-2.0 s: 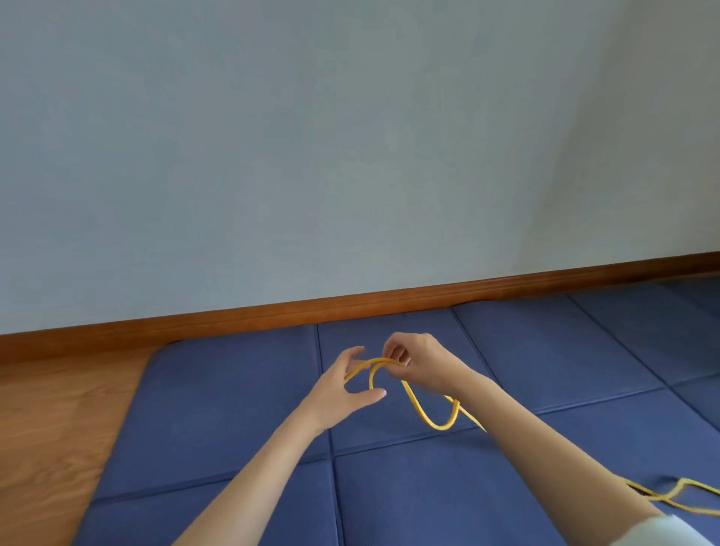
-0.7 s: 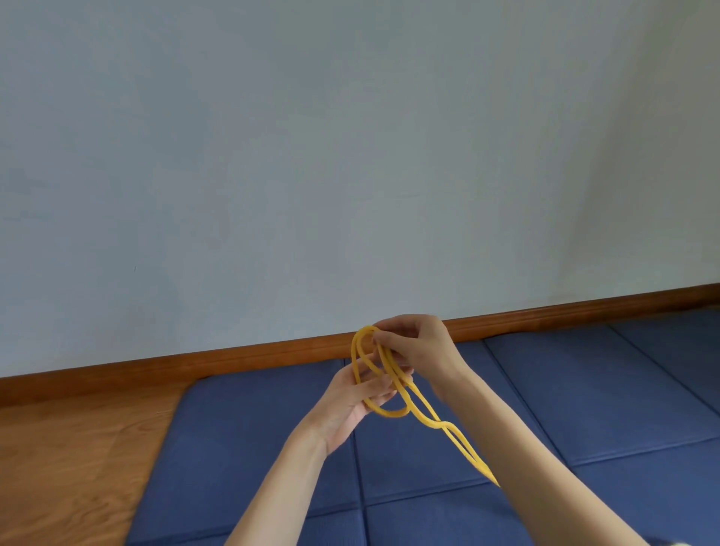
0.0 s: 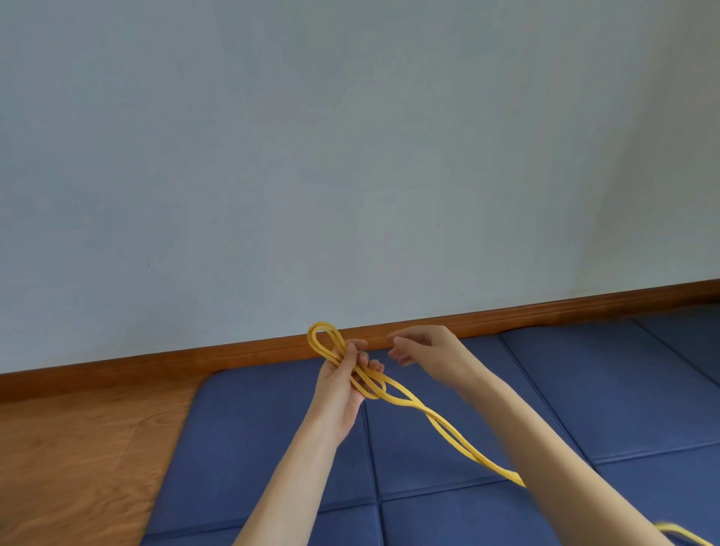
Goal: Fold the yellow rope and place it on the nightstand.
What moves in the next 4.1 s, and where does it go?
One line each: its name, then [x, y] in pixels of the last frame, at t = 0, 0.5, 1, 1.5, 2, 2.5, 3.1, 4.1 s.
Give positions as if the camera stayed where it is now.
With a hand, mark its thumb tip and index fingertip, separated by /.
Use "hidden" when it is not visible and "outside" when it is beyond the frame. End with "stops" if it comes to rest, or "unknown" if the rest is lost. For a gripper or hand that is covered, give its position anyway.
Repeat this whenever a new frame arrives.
yellow rope: [369, 378] [343, 358] [318, 363] [373, 390] [387, 378] [400, 392] [351, 368] [349, 398]
left hand: [354, 343]/[369, 347] [312, 319]/[326, 321] [279, 324]/[295, 322] [361, 340]/[375, 360] [410, 359]/[402, 372] [418, 372]/[419, 375] [345, 332]/[351, 342] [358, 345]/[348, 369]
right hand: [394, 336]/[385, 334] [371, 400]/[369, 374] [401, 382]/[407, 392] [397, 335]/[395, 345] [399, 324]/[386, 330] [384, 336]/[384, 334] [399, 344]/[379, 364] [399, 340]/[401, 363]

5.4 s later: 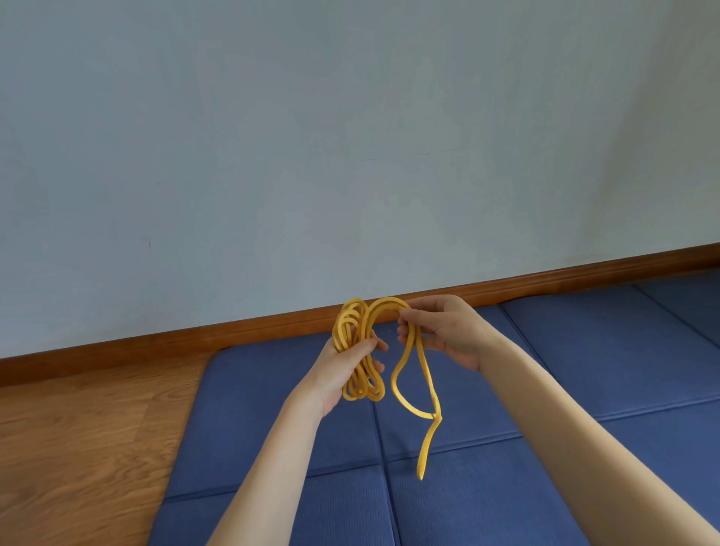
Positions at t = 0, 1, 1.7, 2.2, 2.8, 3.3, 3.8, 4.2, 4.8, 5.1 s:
yellow rope: [366, 355] [363, 354] [367, 364] [350, 354] [313, 323] [296, 348] [291, 351] [333, 362] [374, 358] [385, 364]
left hand: [377, 338]/[381, 340] [382, 327]/[391, 336] [391, 338]/[392, 349] [372, 321]/[376, 322] [298, 277]/[307, 297] [291, 307]/[297, 318] [285, 313]/[291, 325] [356, 327]/[345, 344] [402, 350]/[400, 337] [411, 358]/[412, 345]
right hand: [399, 313]/[393, 316] [378, 303]/[378, 295] [378, 318]/[368, 315] [389, 337]/[379, 332] [361, 401]/[355, 404] [390, 358]/[390, 369] [402, 353]/[409, 359] [384, 318]/[383, 328] [376, 309]/[372, 325] [382, 309]/[373, 302]

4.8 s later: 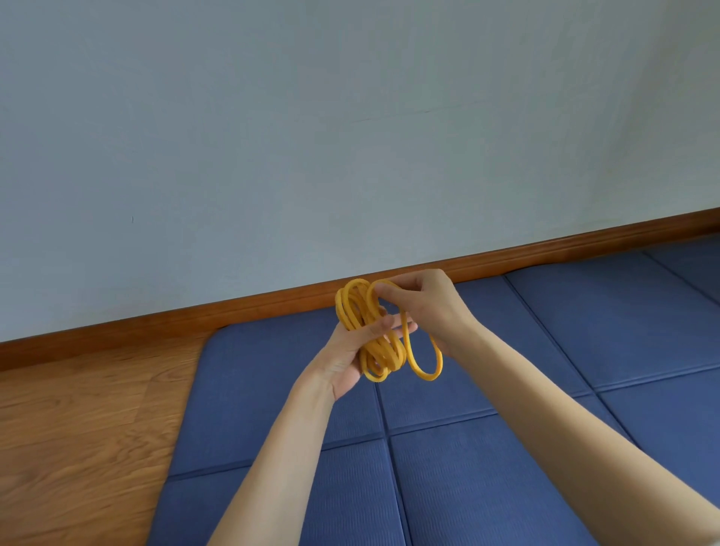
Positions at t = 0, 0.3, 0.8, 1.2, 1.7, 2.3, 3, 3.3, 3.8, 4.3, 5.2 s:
yellow rope: [375, 333] [386, 339] [384, 355] [370, 348] [376, 359] [410, 349] [447, 346] [446, 344] [462, 365] [594, 445] hidden
left hand: [404, 323]/[401, 311] [413, 332]/[415, 319] [412, 348]/[423, 344] [396, 338]/[401, 326] [398, 342]/[401, 346] [427, 369]/[375, 309] [345, 332]/[355, 328] [341, 332]/[360, 334] [363, 372]/[382, 366] [436, 390]/[464, 387] unknown
right hand: [376, 282]/[372, 299] [382, 281]/[373, 274] [374, 289]/[367, 297] [392, 283]/[383, 284] [378, 331]/[377, 351] [389, 333]/[380, 333] [428, 322]/[429, 332] [430, 322]/[427, 333] [450, 344]/[446, 345] [556, 403]/[560, 412] unknown

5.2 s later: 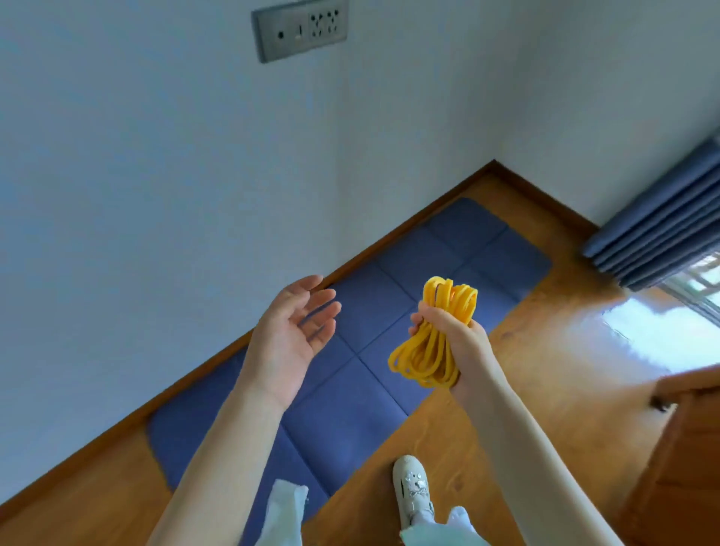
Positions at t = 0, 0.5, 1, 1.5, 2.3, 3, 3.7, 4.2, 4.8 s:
yellow rope: [433, 334] outside outside outside outside outside outside outside outside
left hand: [309, 289]/[324, 279] [708, 141]/outside outside outside outside outside outside outside outside
right hand: [418, 308]/[416, 313] outside outside outside outside outside outside outside outside

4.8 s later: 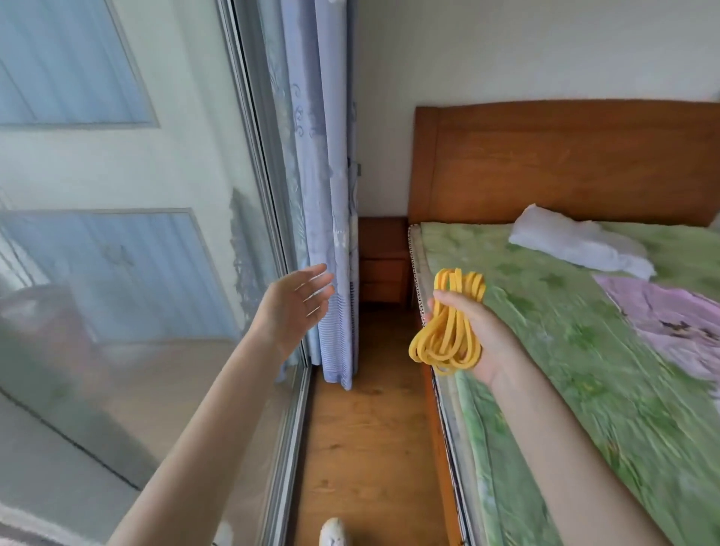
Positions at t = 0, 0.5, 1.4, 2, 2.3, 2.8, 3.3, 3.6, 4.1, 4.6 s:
yellow rope: [449, 324] [398, 194] [421, 137] [404, 127] [386, 126] [369, 129] [356, 144] [351, 162] [341, 192] [333, 213]
left hand: [311, 275]/[328, 269] [341, 195]/[351, 191] [378, 156]/[385, 153] [366, 142]/[370, 140] [353, 142]/[357, 141] [334, 145]/[338, 143] [324, 152]/[327, 150] [323, 166]/[326, 163] [316, 187]/[317, 184] [317, 197]/[319, 193]
right hand: [430, 293]/[425, 299] [407, 206]/[404, 211] [419, 155]/[417, 159] [402, 145]/[401, 150] [385, 143]/[384, 147] [365, 146]/[364, 148] [350, 159]/[350, 161] [345, 177]/[346, 178] [337, 207]/[340, 206] [336, 227]/[338, 227]

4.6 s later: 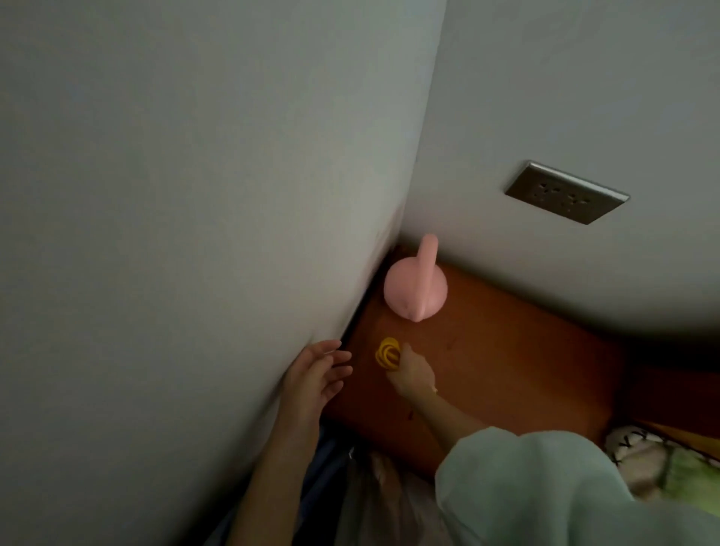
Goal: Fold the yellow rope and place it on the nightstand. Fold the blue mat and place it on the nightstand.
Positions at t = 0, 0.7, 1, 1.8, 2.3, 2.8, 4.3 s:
yellow rope: [390, 358] [379, 356] [371, 363] [463, 499] hidden hidden hidden
left hand: [331, 358]/[342, 345] [338, 377]/[350, 365] [343, 382]/[356, 370] [450, 383]/[472, 371] unknown
right hand: [391, 371]/[402, 350] [351, 367]/[370, 317] [355, 376]/[366, 332] [635, 379]/[631, 363] unknown

